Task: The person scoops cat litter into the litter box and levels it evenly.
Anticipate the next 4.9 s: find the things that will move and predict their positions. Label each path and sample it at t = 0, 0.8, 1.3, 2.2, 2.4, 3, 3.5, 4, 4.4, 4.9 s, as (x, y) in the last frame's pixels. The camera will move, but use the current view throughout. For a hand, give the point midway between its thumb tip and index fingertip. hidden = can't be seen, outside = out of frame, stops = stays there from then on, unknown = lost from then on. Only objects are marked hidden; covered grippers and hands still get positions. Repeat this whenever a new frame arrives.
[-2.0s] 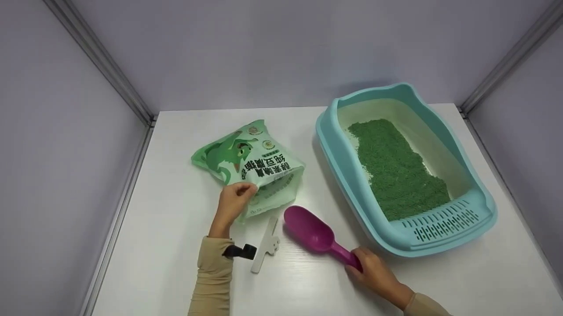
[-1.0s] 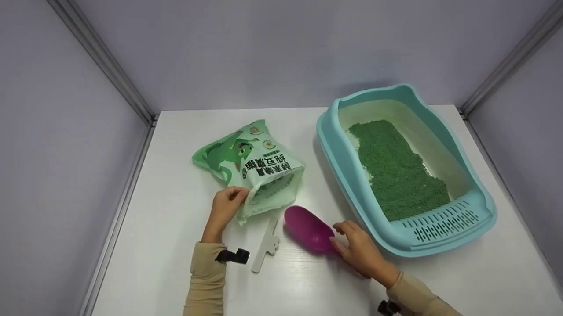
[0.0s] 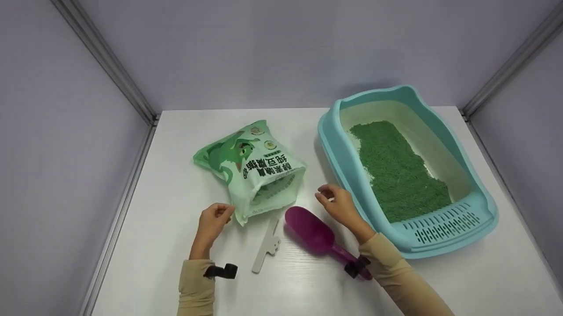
left hand: (235, 207) (243, 218) (241, 219) (225, 224) (225, 222) (228, 218) (232, 221) (223, 217) (221, 216) (220, 213)
right hand: (318, 192) (311, 171) (305, 167) (310, 169) stops

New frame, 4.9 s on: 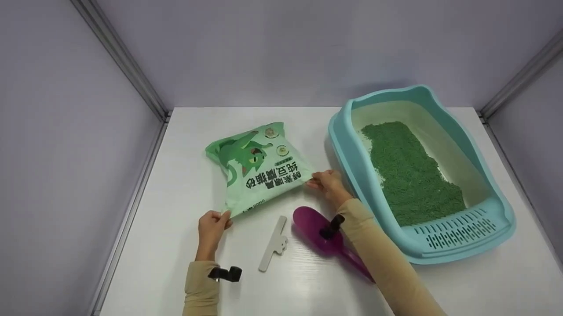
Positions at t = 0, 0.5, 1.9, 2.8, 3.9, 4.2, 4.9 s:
white bag clip: (274, 243) (274, 243) (274, 243) (273, 244) (268, 247) (267, 252) (263, 221)
right hand: (316, 174) (303, 178) (310, 182) (282, 231) (277, 239) (272, 241) (268, 222)

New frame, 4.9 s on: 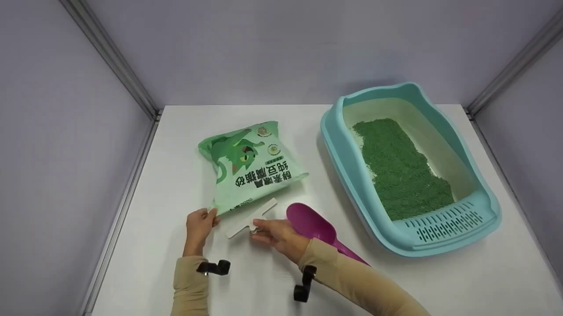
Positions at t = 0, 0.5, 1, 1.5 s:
white bag clip: (252, 219) (254, 207) (257, 199) (256, 197)
right hand: (255, 221) (256, 212) (259, 204) (259, 201)

